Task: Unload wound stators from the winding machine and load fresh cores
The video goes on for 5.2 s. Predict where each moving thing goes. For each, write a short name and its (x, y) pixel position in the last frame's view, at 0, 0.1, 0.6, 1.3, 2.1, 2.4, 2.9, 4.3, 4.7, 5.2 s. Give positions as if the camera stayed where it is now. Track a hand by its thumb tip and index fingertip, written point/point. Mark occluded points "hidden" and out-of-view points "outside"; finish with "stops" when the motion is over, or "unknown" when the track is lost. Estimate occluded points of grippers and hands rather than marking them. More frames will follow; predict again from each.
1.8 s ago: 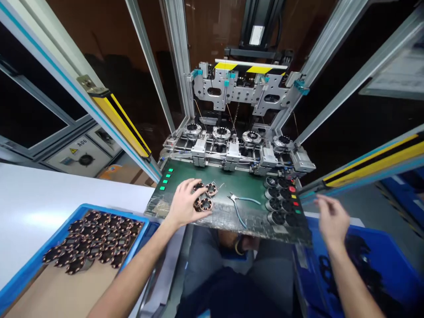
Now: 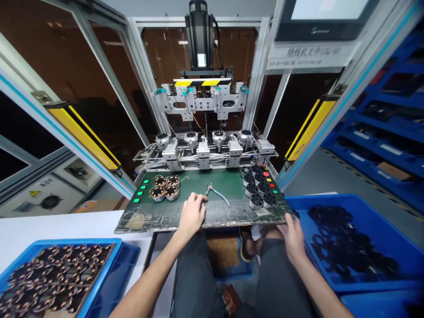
left hand: (203, 204)/(207, 200) (203, 208)/(204, 200) (190, 233)/(193, 221) (192, 230)/(193, 219) stops
right hand: (287, 213)/(289, 208) (284, 213)/(283, 209) (283, 208)/(280, 204) stops

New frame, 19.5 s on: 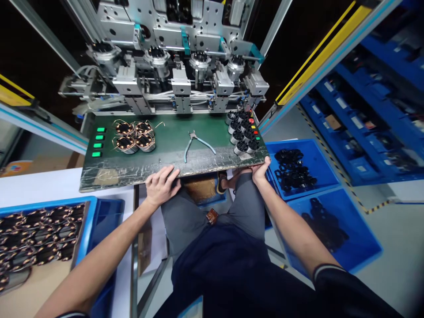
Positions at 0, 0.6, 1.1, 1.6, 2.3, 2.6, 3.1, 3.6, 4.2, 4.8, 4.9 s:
right hand: (268, 157)/(257, 152) (267, 157)/(259, 148) (262, 151)/(258, 150) (260, 152)/(257, 151) (261, 154)/(257, 151) stops

